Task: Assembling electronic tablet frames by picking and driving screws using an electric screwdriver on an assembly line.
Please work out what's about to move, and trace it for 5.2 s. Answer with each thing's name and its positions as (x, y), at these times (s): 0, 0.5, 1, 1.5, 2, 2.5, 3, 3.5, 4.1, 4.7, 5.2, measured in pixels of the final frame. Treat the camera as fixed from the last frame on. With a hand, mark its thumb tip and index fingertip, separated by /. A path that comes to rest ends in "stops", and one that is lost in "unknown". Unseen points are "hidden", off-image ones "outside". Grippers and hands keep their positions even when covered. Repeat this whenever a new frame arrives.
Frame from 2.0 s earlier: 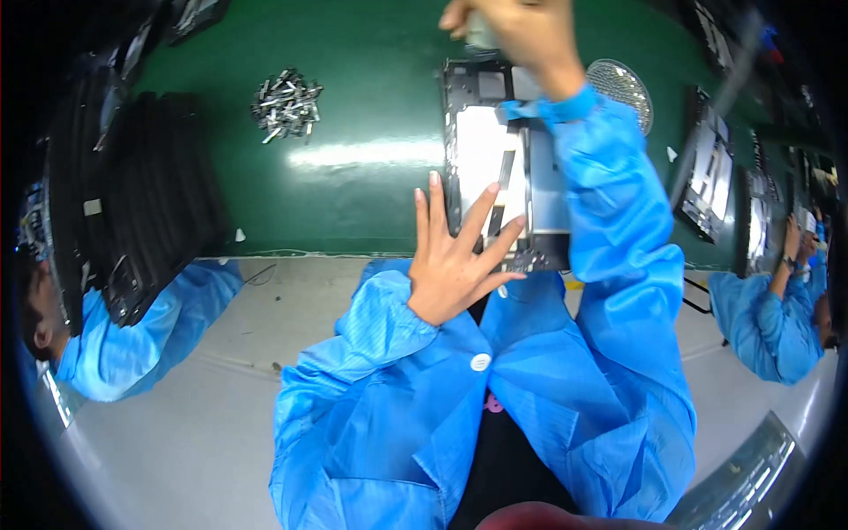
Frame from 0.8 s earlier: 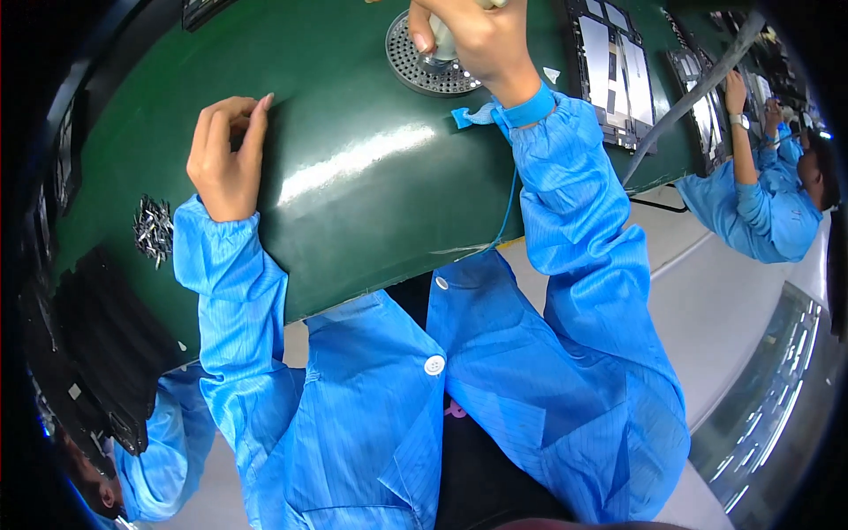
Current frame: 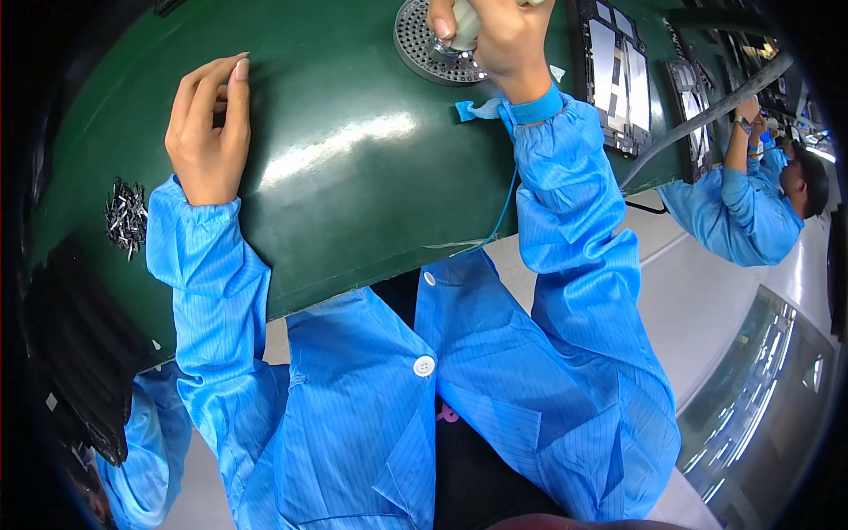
pale green electric screwdriver: (469, 20) (475, 19) outside outside (586, 5) outside outside outside outside (249, 18) (203, 79)
black and silver tablet frame: hidden hidden hidden outside outside (253, 109) (327, 169) (336, 177) stops
small metal bracket: hidden hidden hidden hidden hidden hidden hidden (155, 218) (122, 233) (260, 65) (271, 74)
left hand: (240, 68)/(240, 56) (244, 66)/(242, 55) (241, 53)/(240, 45) outside outside (213, 136)/(175, 111) (307, 216)/(245, 178) (154, 225)/(144, 223) (124, 236)/(127, 227) (242, 85)/(248, 66) (241, 89)/(245, 77)
right hand: outside outside outside outside outside outside outside outside outside outside (147, 32)/(142, 38)

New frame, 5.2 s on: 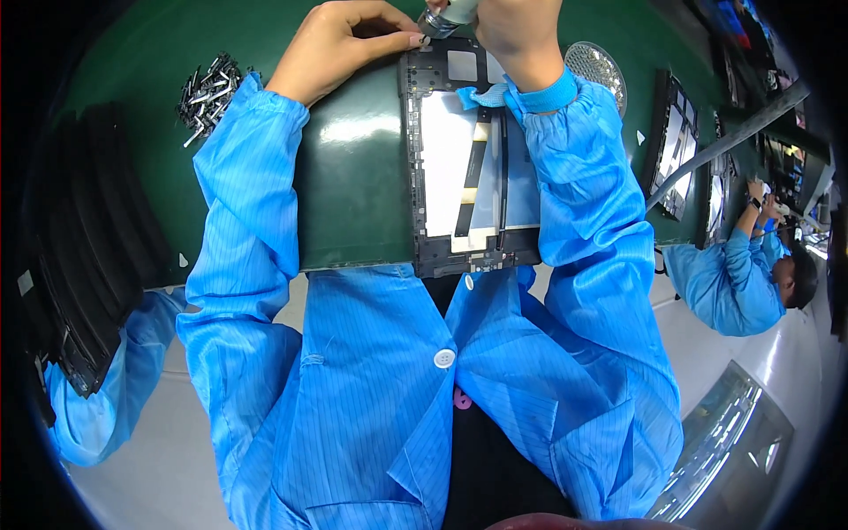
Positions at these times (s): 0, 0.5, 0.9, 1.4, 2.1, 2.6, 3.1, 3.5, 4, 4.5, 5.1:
pale green electric screwdriver: (457, 12) (439, 13) (440, 15) (437, 16) (432, 18) (418, 6) (596, 6) (699, 91) (640, 80) (613, 72) (614, 76)
black and silver tablet frame: (474, 159) (474, 159) (474, 159) (474, 159) (474, 159) (474, 159) (462, 84) outside outside stops
left hand: (398, 40)/(396, 30) (395, 37)/(398, 25) (411, 36)/(411, 32) (409, 35)/(409, 30) (411, 34)/(408, 30) (368, 29)/(364, 22) (448, 189)/(441, 114) outside (424, 11)/outside (404, 24)/(381, 11) (416, 27)/(401, 8)
right hand: outside outside outside outside outside outside outside (677, 59)/(680, 47) (632, 26)/(621, 31) (619, 23)/(604, 23) (626, 28)/(609, 28)

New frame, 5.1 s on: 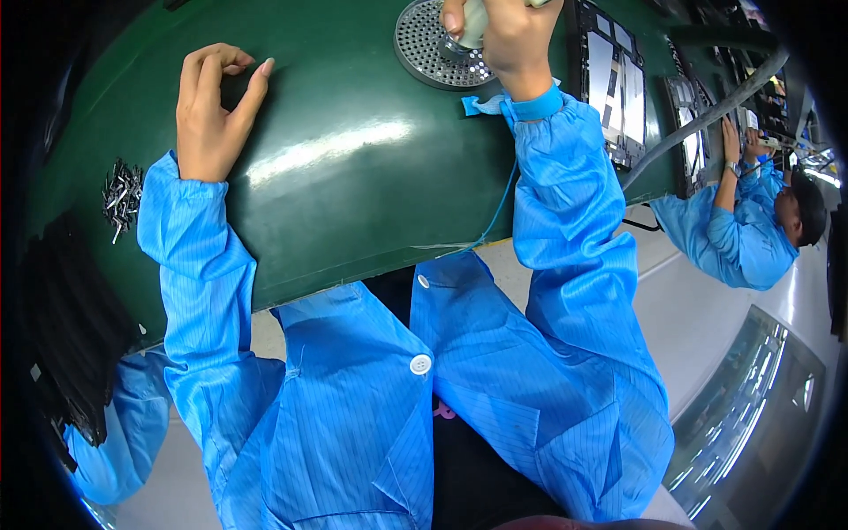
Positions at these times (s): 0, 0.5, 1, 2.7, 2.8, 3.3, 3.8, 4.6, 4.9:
pale green electric screwdriver: (477, 21) (480, 21) (520, 1) outside outside outside outside (570, 3) (567, 3)
left hand: (267, 65)/(244, 55) (274, 65)/(257, 46) (276, 61)/(260, 39) (231, 56)/(211, 26) stops

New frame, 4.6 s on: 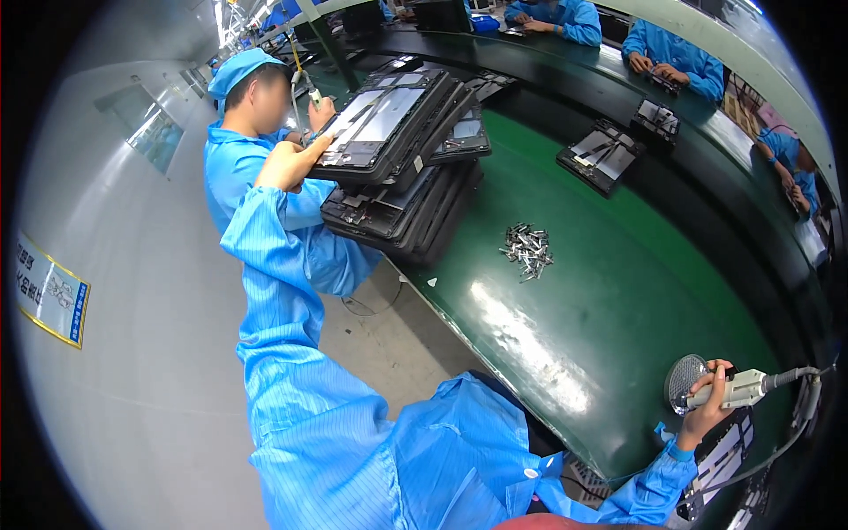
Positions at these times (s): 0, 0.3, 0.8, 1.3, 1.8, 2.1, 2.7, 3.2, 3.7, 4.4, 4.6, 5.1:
pale green electric screwdriver: (735, 390) (735, 389) (733, 391) (731, 392) (738, 391) (739, 391) (729, 361) (726, 349) (682, 322) (638, 296) (637, 295) (649, 297)
black and silver tablet frame: (378, 122) (366, 120) (364, 105) (486, 168) (579, 290) (600, 365) (604, 372) stops
small metal bracket: hidden hidden hidden hidden hidden hidden (529, 270) (515, 259) (627, 298) (626, 303) (621, 309) (626, 314)
left hand: (332, 135)/(309, 172) (300, 134)/(289, 148) (280, 190)/(282, 187) (371, 288)/(357, 261) (489, 336)/(482, 320) (535, 374)/(529, 374) (528, 271)/(519, 263) (514, 264)/(513, 260) (622, 290)/(622, 287) (616, 296)/(619, 293) (614, 303)/(616, 301) (615, 305)/(620, 301)
right hand: (720, 371)/(720, 359) (722, 370)/(721, 360) (721, 372)/(719, 362) (720, 373)/(720, 362) (720, 371)/(720, 361) (723, 367)/(720, 359) (713, 337)/(707, 330) (704, 325)/(698, 316) (692, 288)/(686, 286) (664, 243)/(660, 243) (656, 248)/(650, 251) (667, 255)/(656, 256)

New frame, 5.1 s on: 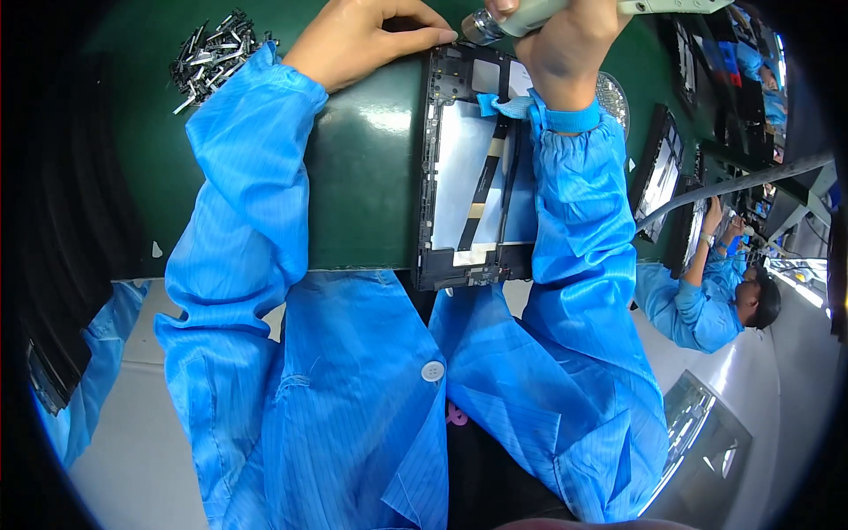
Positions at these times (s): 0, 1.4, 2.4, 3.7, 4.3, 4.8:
pale green electric screwdriver: (530, 13) hidden (485, 21) (710, 154) (687, 125) (699, 141)
black and silver tablet frame: hidden hidden hidden (731, 91) (654, 25) (699, 48)
left hand: (430, 37)/(433, 26) (439, 36)/(439, 30) (427, 36)/(425, 25) outside (628, 0)/outside outside

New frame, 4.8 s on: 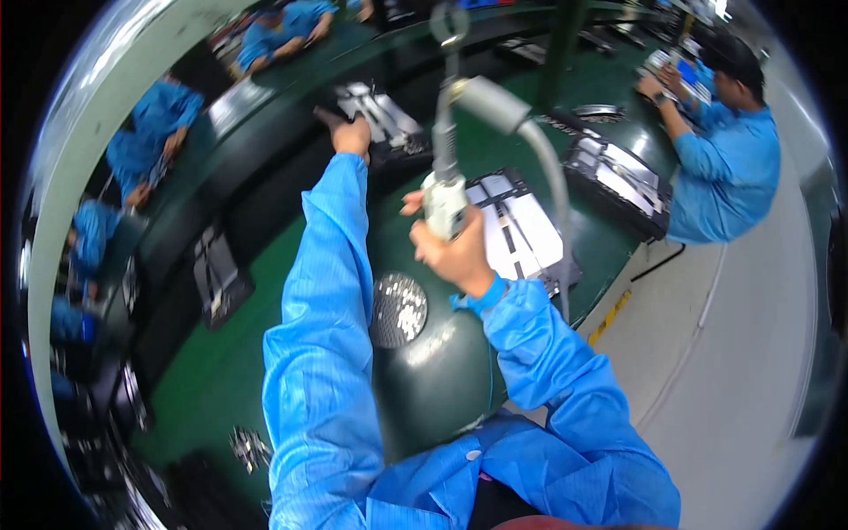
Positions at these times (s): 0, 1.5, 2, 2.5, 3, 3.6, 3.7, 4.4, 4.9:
pale green electric screwdriver: (445, 205) (447, 193) (439, 213) (391, 286) (389, 298) (389, 306) (392, 301) (294, 351) (269, 373)
black and silver tablet frame: (378, 122) (360, 405) stops
small metal bracket: hidden (249, 472) (250, 471) (241, 360) (254, 353) (257, 349) (259, 345) (294, 355) (298, 357)
left hand: (327, 119)/(295, 110) (247, 473)/(245, 477) (260, 473)/(257, 470) (253, 368)/(249, 362) (256, 364)/(250, 352) (256, 363)/(252, 351) (257, 362)/(253, 351) (280, 366)/(289, 358) (293, 368)/(292, 357)
right hand: (394, 240)/(389, 219) (409, 221)/(394, 199) (397, 245)/(381, 221) (355, 275)/(350, 283) (356, 277)/(352, 284) (359, 275)/(356, 282) (357, 278)/(354, 280) (251, 332)/(245, 328) (220, 349)/(218, 346)

